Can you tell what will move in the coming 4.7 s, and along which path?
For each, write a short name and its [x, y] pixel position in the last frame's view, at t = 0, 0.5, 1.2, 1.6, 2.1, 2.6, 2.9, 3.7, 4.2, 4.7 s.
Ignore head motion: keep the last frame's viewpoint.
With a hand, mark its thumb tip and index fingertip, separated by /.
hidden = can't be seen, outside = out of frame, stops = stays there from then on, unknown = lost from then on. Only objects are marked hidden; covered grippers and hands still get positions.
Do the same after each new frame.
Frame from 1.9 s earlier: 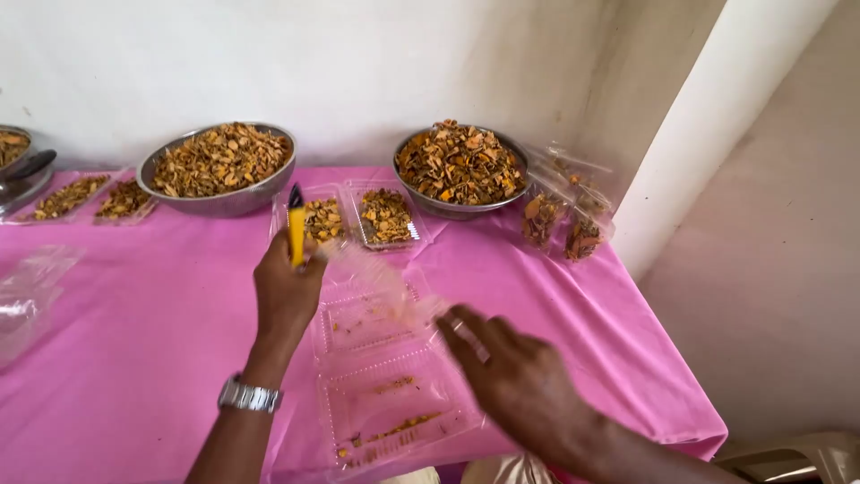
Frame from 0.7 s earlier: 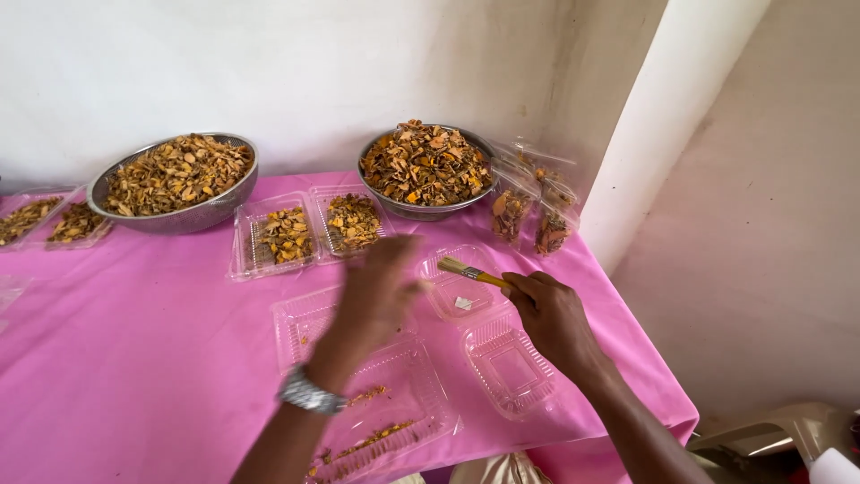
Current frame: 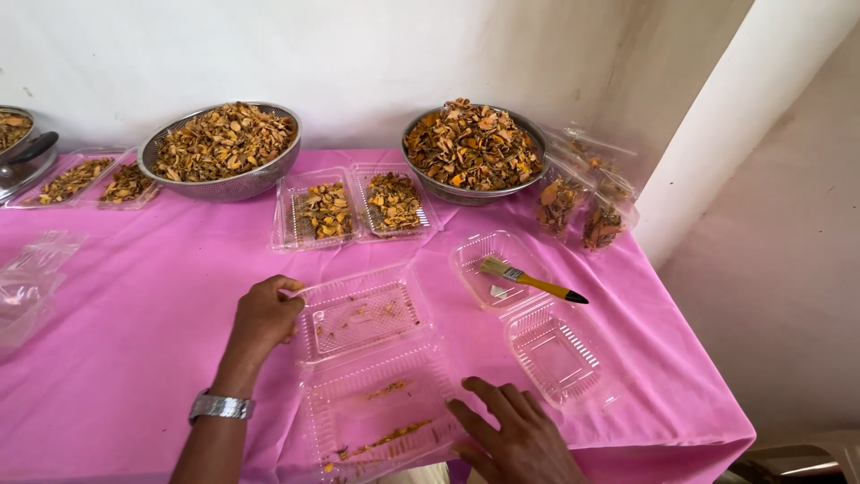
large clear clamshell box with crumbs: [372, 359] [245, 370] [185, 266] stops
clear clamshell box of dried orange slices: [356, 207] [356, 207] [356, 207] [356, 207] [356, 207] [356, 207] [356, 203] [336, 237] [358, 323] [354, 312]
left hand: [300, 303]/[306, 290] [143, 350]/[136, 338] [57, 356]/[31, 355] [55, 357]/[39, 358] [73, 318]/[54, 318] [291, 254]/[283, 228] [304, 247]/[301, 235] [278, 296]/[277, 289] [282, 390]/[289, 373] [270, 383]/[280, 368]
right hand: [453, 443]/[452, 403] [440, 423]/[433, 408] [445, 421]/[436, 410] [445, 419]/[438, 411] [450, 416]/[443, 409] [451, 415]/[444, 406] [413, 380]/[412, 355] [405, 265]/[398, 275] [434, 343]/[418, 362] [417, 396]/[419, 419]

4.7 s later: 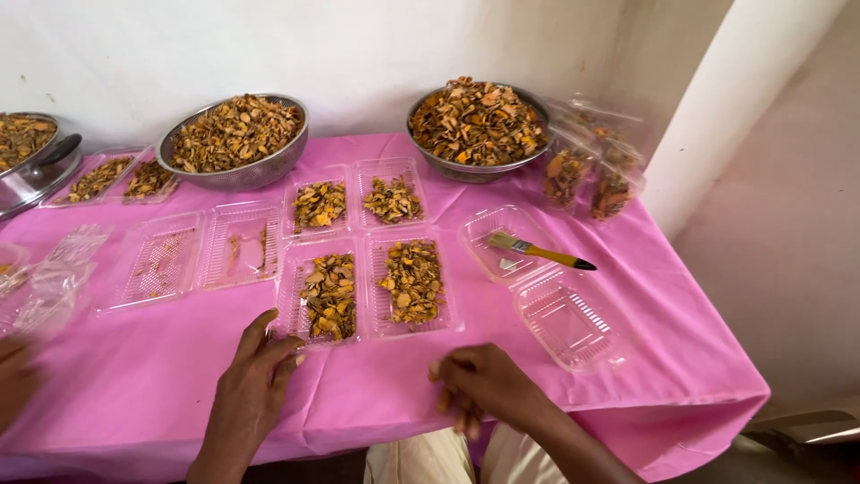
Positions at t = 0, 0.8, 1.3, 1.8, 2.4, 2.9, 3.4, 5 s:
yellow-handled paintbrush: [540, 251] [540, 251] [540, 251] [532, 258] [519, 234] [520, 228] [527, 264] [527, 264]
clear clamshell box of dried orange slices: [365, 288] [383, 300] stops
left hand: [291, 360]/[299, 347] [376, 308]/[386, 296] [392, 383]/[400, 357] [412, 392]/[402, 365] [409, 346]/[413, 336] [415, 334]/[417, 331] [159, 304]/[152, 321] unknown
right hand: [430, 367]/[433, 388] [571, 252]/[571, 226] [556, 270]/[553, 255] [551, 272]/[548, 263] [521, 242]/[514, 237] [531, 238]/[520, 226] [548, 292]/[531, 256] [497, 370]/[479, 339]

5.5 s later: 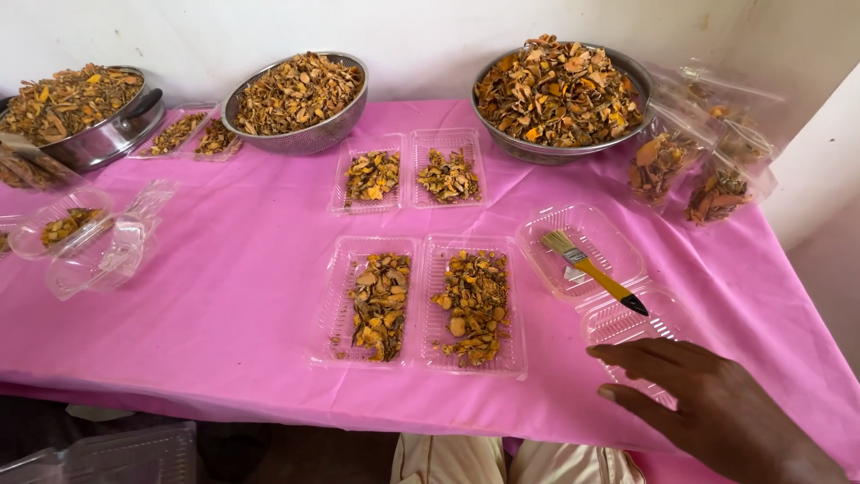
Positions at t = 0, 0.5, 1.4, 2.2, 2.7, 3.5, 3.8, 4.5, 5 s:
yellow-handled paintbrush: [593, 270] [593, 270] [607, 266] [642, 278] [609, 344] [567, 256] [567, 254] [582, 220] [578, 228]
right hand: [610, 400]/[588, 354] [649, 319]/[640, 283] [635, 292]/[619, 269] [673, 300]/[665, 275] [652, 379]/[643, 356] [583, 256]/[579, 244] [579, 249]/[575, 245] [595, 225]/[584, 214] [587, 226]/[584, 224]

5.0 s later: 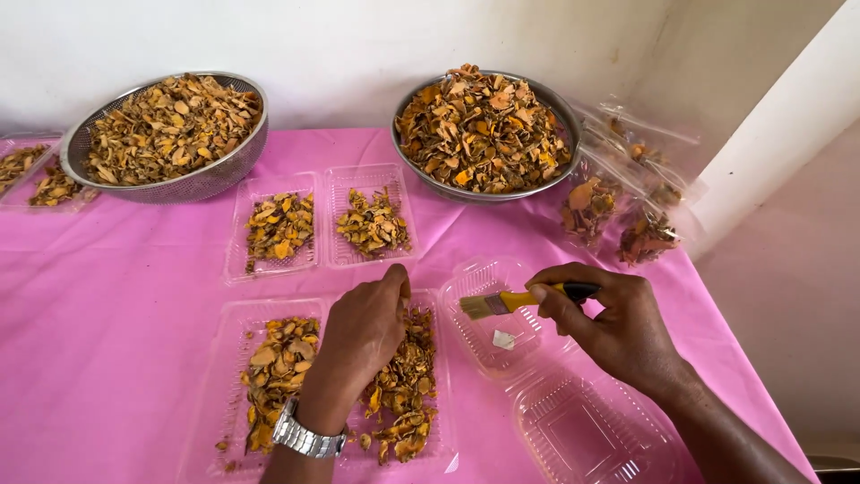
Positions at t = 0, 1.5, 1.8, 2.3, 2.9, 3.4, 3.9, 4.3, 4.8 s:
yellow-handled paintbrush: [525, 298] [478, 259] [482, 298] [467, 318] [489, 287] [512, 266] [486, 296] [476, 318] [524, 272]
dried orange slice: hidden [384, 291] [400, 303] [398, 309] [396, 316] [450, 331] [408, 307] [406, 306] [429, 302]
left hand: [398, 306]/[405, 300] [389, 294]/[393, 290] [398, 305]/[404, 304] [386, 307]/[402, 307] [389, 312]/[399, 314] [441, 329]/[450, 322] [396, 305]/[407, 299] [393, 304]/[400, 296] [409, 303]/[419, 296]
right hand: [534, 293]/[531, 288] [498, 247]/[495, 243] [504, 303]/[490, 290] [487, 321]/[473, 302] [507, 293]/[493, 277] [526, 273]/[516, 259] [499, 300]/[489, 290] [492, 306]/[483, 300] [541, 264]/[533, 264]

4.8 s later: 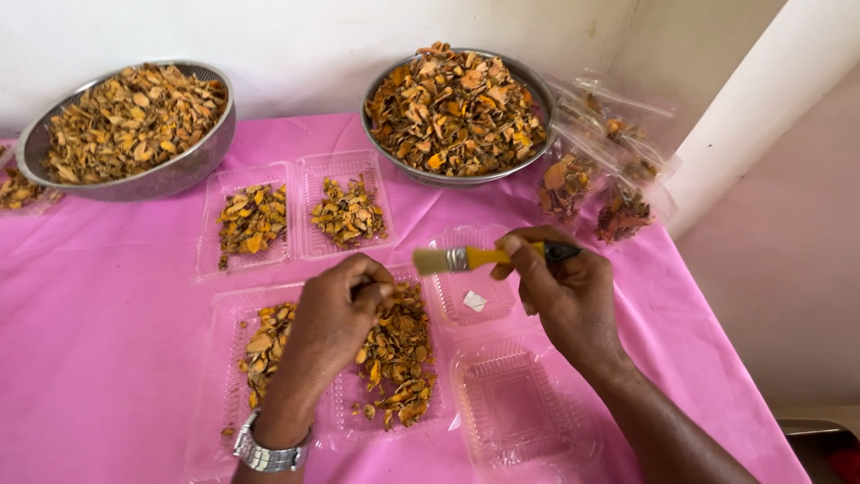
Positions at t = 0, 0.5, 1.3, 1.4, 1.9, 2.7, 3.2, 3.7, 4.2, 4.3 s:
yellow-handled paintbrush: [492, 255] [501, 246] [450, 302] [454, 298] [468, 280] [498, 256] [474, 282] [447, 296] [450, 299] [444, 305]
dried orange slice: [400, 290] [492, 312] stops
dried orange slice: hidden hidden [377, 307] [376, 304] [388, 296] [477, 312] stops
left hand: [381, 292]/[392, 285] [380, 313]/[383, 298] [372, 307]/[382, 298] [371, 306]/[380, 297] [374, 308]/[381, 297] [407, 335]/[410, 308] [385, 321]/[394, 306] [376, 297]/[386, 278] stops
right hand: [508, 246]/[501, 246] [521, 237]/[510, 233] [459, 290]/[451, 290] [462, 289]/[453, 285] [474, 274]/[467, 268] [516, 246]/[502, 245] [479, 266]/[473, 268] [461, 292]/[447, 286] [460, 295]/[449, 291] [460, 296]/[450, 293]

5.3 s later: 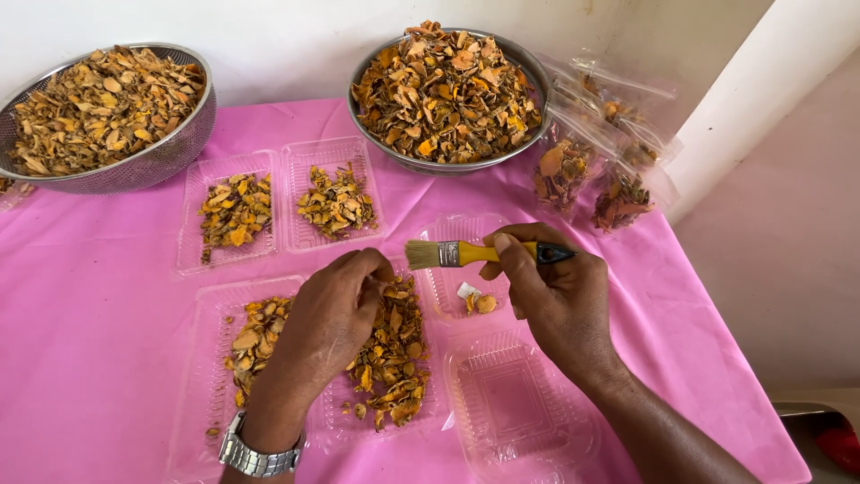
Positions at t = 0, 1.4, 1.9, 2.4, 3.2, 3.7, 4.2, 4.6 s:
yellow-handled paintbrush: [484, 253] [500, 243] [499, 246] [480, 274] [460, 304] [452, 314] [519, 261] [517, 266]
dried orange slice: hidden [397, 267] [482, 291] stops
dried orange slice: hidden hidden hidden hidden [376, 293] [375, 290] [450, 288] [469, 300]
left hand: [379, 293]/[390, 279] [391, 279]/[391, 265] [398, 315]/[407, 310] [367, 317]/[393, 290] [370, 294]/[382, 290] [365, 284]/[371, 290] [421, 285]/[426, 266] [399, 326]/[407, 324]
right hand: [503, 243]/[489, 240] [518, 239]/[504, 235] [520, 236]/[503, 235] [492, 268]/[483, 260] [474, 307]/[462, 290] [466, 320]/[454, 300] [545, 259]/[530, 251] [532, 262]/[519, 253]

